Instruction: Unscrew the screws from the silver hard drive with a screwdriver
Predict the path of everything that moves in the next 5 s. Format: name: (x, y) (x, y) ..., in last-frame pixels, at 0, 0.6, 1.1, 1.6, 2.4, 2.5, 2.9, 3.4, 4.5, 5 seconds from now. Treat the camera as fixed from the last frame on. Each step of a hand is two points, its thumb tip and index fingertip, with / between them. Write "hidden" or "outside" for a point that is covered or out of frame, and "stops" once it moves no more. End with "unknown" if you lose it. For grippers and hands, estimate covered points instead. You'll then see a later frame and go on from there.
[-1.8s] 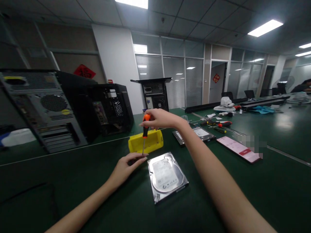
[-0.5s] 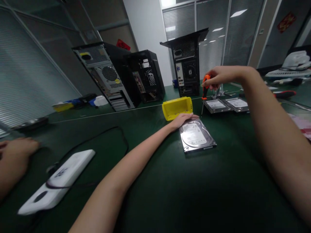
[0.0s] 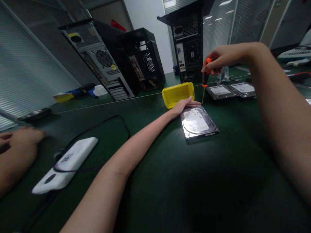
orange and black screwdriver: (206, 80) (206, 77) (204, 81) (203, 82) (198, 75) (198, 76) (198, 74) (198, 74) (198, 76) (201, 73)
left hand: (192, 98)/(200, 105) (190, 98)/(200, 107) (197, 109)/(203, 106) (197, 109)/(202, 106) (196, 105)/(198, 105) (197, 106)/(199, 105) (197, 107)/(199, 106) (196, 107)/(199, 106) (196, 107)/(199, 105) (187, 93)/(195, 95)
right hand: (204, 73)/(205, 73) (204, 69)/(206, 71) (202, 73)/(203, 74) (200, 73)/(201, 75) (196, 67)/(197, 67) (195, 67)/(197, 67) (195, 65)/(198, 66) (196, 65)/(197, 66) (195, 68)/(196, 68) (198, 64)/(201, 65)

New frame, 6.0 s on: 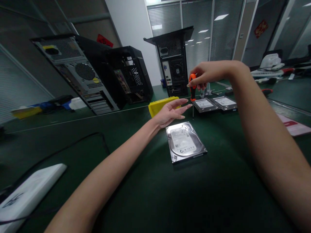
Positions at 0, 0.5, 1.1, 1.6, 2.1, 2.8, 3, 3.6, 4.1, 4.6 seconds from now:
orange and black screwdriver: (193, 95) (190, 97) (188, 97) stops
left hand: (180, 117)/(187, 101) (182, 115)/(185, 103) (188, 121)/(194, 115) (190, 123)/(193, 122) (186, 120)/(189, 121) stops
right hand: (189, 89)/(192, 89) (186, 91)/(189, 91) (183, 90)/(186, 90) stops

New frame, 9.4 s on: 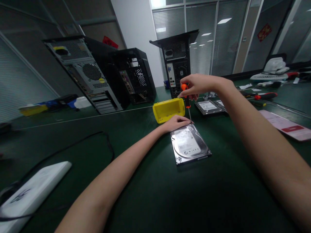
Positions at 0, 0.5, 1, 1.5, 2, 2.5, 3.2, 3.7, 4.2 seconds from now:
right hand: (180, 99)/(185, 95) (181, 97)/(186, 96) (182, 94)/(189, 95) (184, 98)/(188, 96) (183, 98)/(181, 93) (186, 98)/(178, 90) (184, 99)/(186, 96) (183, 94)/(182, 96) (182, 96)/(185, 98)

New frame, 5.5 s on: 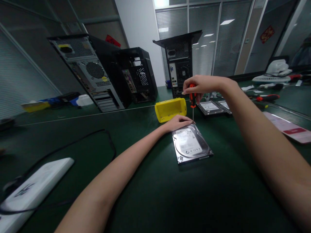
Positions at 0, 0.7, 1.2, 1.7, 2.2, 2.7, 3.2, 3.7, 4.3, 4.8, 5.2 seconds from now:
right hand: (183, 95)/(185, 96) (187, 94)/(186, 96) (186, 95)/(192, 98) (195, 93)/(197, 96) (185, 96)/(186, 94) (187, 97)/(181, 90) (188, 94)/(186, 92) stops

